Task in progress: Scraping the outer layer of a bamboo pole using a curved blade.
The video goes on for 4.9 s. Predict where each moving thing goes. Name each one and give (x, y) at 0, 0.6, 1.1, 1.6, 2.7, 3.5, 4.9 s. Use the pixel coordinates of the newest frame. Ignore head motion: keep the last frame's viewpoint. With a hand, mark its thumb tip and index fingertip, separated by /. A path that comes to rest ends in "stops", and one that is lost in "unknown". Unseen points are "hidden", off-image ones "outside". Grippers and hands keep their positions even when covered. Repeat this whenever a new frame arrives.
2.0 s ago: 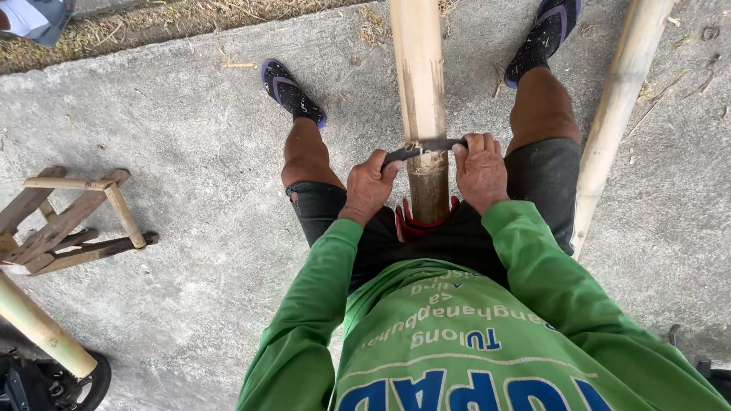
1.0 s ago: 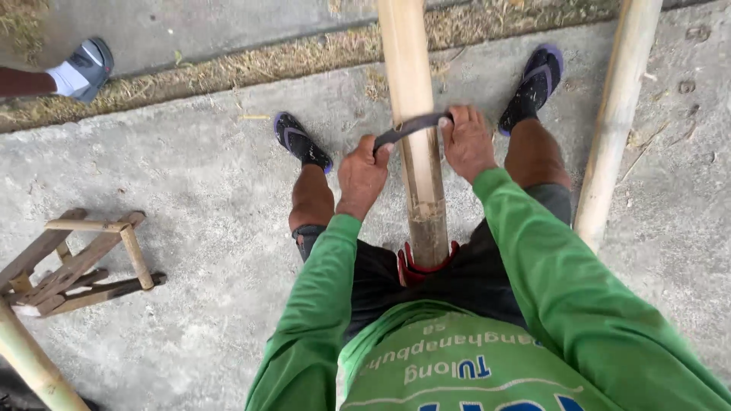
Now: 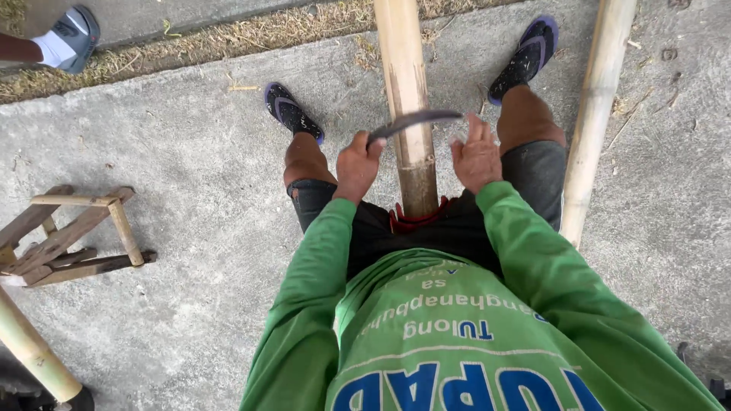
curved metal blade: (409, 120) (424, 142) (421, 146) (409, 123) (405, 119) (428, 143) (423, 140)
left hand: (383, 144)/(372, 142) (397, 158)/(388, 152) (392, 156)/(385, 150) (391, 154)/(382, 155) (392, 154)/(388, 157) (401, 164)/(398, 168) (396, 155)/(385, 151)
right hand: (453, 142)/(469, 120) (521, 153)/(551, 133) (520, 153)/(551, 133) (519, 153)/(547, 133) (516, 154)/(541, 134) stops

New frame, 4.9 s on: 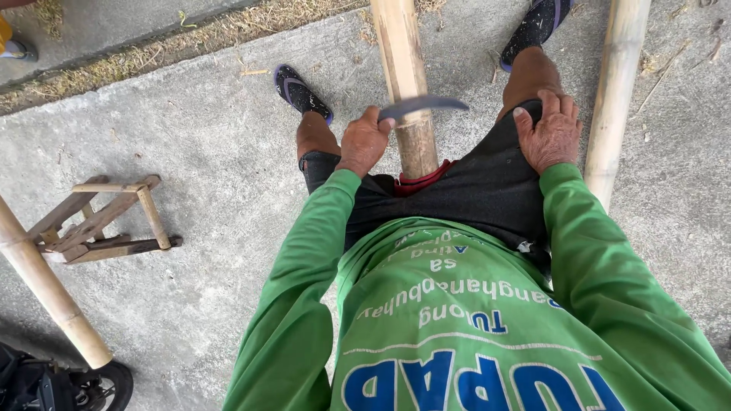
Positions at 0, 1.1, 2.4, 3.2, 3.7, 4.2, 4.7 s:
curved metal blade: (416, 104) (429, 110) (400, 108) (398, 123) (393, 113) (398, 107) (409, 110)
left hand: (388, 120)/(378, 118) (399, 124)/(389, 124) (386, 124)/(378, 130) (385, 135)/(381, 142) (381, 135)/(379, 144) (380, 124)/(373, 125) (382, 128)/(376, 132)
right hand: (515, 113)/(542, 94) (516, 113)/(540, 95) (430, 105)/(441, 90) (422, 102)/(434, 92) (419, 103)/(429, 94) (435, 110)/(445, 97) (546, 106)/(577, 89)

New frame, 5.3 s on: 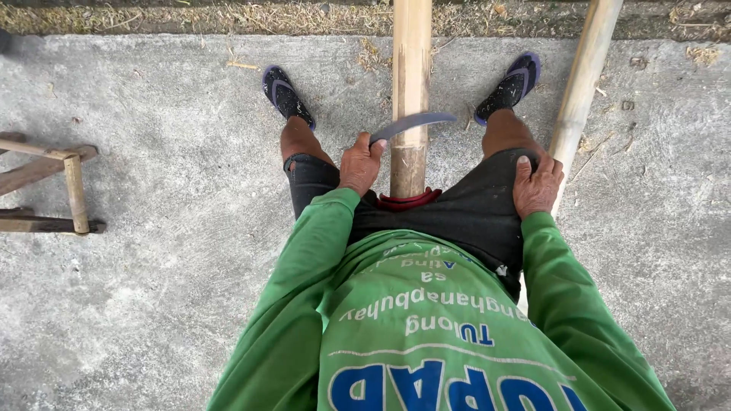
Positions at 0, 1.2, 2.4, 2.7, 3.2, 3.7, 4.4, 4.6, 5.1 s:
curved metal blade: (408, 122) (405, 117) (376, 137) (372, 139) (346, 117) (332, 107) (390, 52) (400, 77) (390, 60)
partly scraped bamboo pole: (411, 96) (411, 96) (411, 96) (411, 96) (411, 96) (411, 96) (413, 6) (413, 13) (411, 18)
left hand: (385, 141)/(374, 142) (389, 145)/(379, 145) (366, 168)/(362, 172) (362, 165)/(359, 169) (341, 155)/(342, 164) (332, 140)/(337, 149) (372, 81)/(363, 84) (373, 88)/(367, 93) (371, 83)/(364, 84)
right hand: (522, 157)/(542, 148) (520, 159)/(542, 150) (438, 174)/(435, 169) (434, 178)/(434, 173) (396, 170)/(408, 136) (408, 36)/(421, 19) (391, 130)/(439, 104) (390, 127)/(435, 101) (391, 127)/(437, 98)

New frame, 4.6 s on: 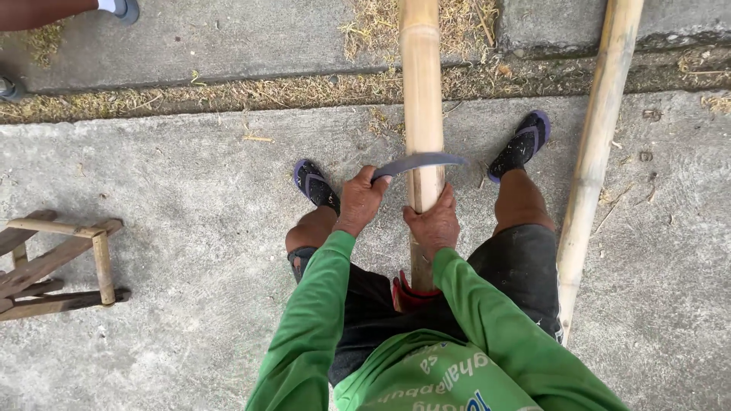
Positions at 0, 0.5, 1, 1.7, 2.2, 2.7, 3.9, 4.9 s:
curved metal blade: (411, 162) (400, 149) (412, 169) (390, 194) (388, 205) (372, 202) (373, 192) (404, 119)
partly scraped bamboo pole: (424, 131) (422, 127) (421, 138) (412, 113) (443, 107) (429, 134) (427, 166) (422, 163)
left hand: (385, 175)/(379, 178) (383, 172)/(375, 171) (385, 177)/(378, 176) (376, 222)/(369, 222) (378, 235)/(378, 245) (368, 238)/(369, 245) (366, 226)/(367, 235) (390, 138)/(386, 141)
right hand: (404, 212)/(448, 183) (406, 211)/(451, 179) (404, 211)/(450, 180) (462, 218)/(467, 203) (436, 240)/(461, 213) (413, 260)/(444, 242) (410, 249)/(444, 227) (442, 112)/(448, 104)

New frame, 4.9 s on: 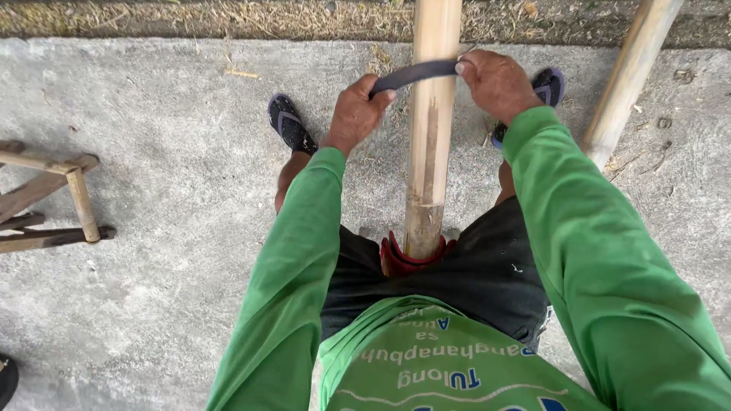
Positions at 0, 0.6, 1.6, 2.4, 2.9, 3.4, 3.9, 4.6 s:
curved metal blade: (411, 74) (412, 101) (409, 182) (402, 139) (411, 93) (402, 142) (403, 186) (405, 87)
left hand: (394, 96)/(389, 99) (397, 116)/(388, 118) (396, 196)/(381, 191) (388, 153)/(375, 149) (395, 107)/(382, 111) (387, 156)/(375, 151) (389, 198)/(376, 194) (392, 102)/(383, 104)
right hand: (457, 70)/(463, 60) (459, 95)/(468, 92) (451, 184)/(460, 180) (444, 139)/(449, 132) (453, 89)/(460, 81) (442, 141)/(450, 133) (443, 189)/(449, 183) (449, 84)/(458, 83)

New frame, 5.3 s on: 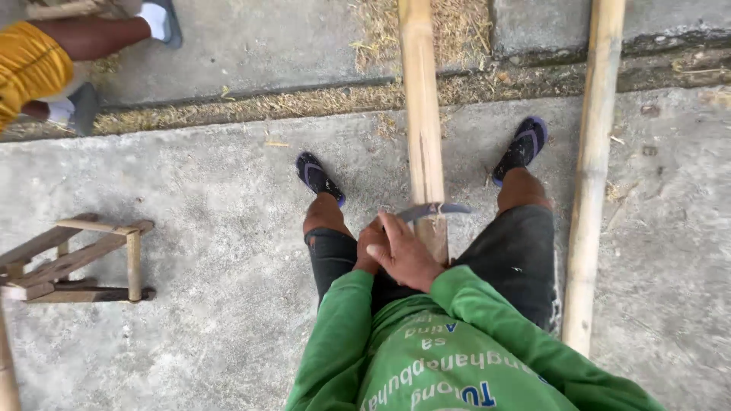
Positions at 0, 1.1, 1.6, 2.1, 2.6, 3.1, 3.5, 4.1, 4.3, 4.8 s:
curved metal blade: (423, 210) (399, 174) (346, 96) (357, 101) (376, 69) (394, 101) (398, 134) (395, 139) (386, 87) (394, 146)
left hand: (399, 193)/(391, 194) (390, 186)/(382, 188) (330, 113)/(324, 119) (346, 129)/(347, 137) (363, 105)/(362, 113) (381, 119)/(372, 124) (385, 152)/(375, 157) (383, 154)/(374, 159) (374, 105)/(365, 112) (382, 160)/(373, 164)
right hand: (382, 231)/(396, 196) (421, 177)/(422, 156) (492, 194)/(511, 177) (557, 69)/(562, 54) (359, 132)/(341, 119) (429, 88)/(437, 84) (434, 124)/(442, 123) (430, 128)/(439, 126) (423, 74)/(435, 75) (430, 137)/(437, 132)

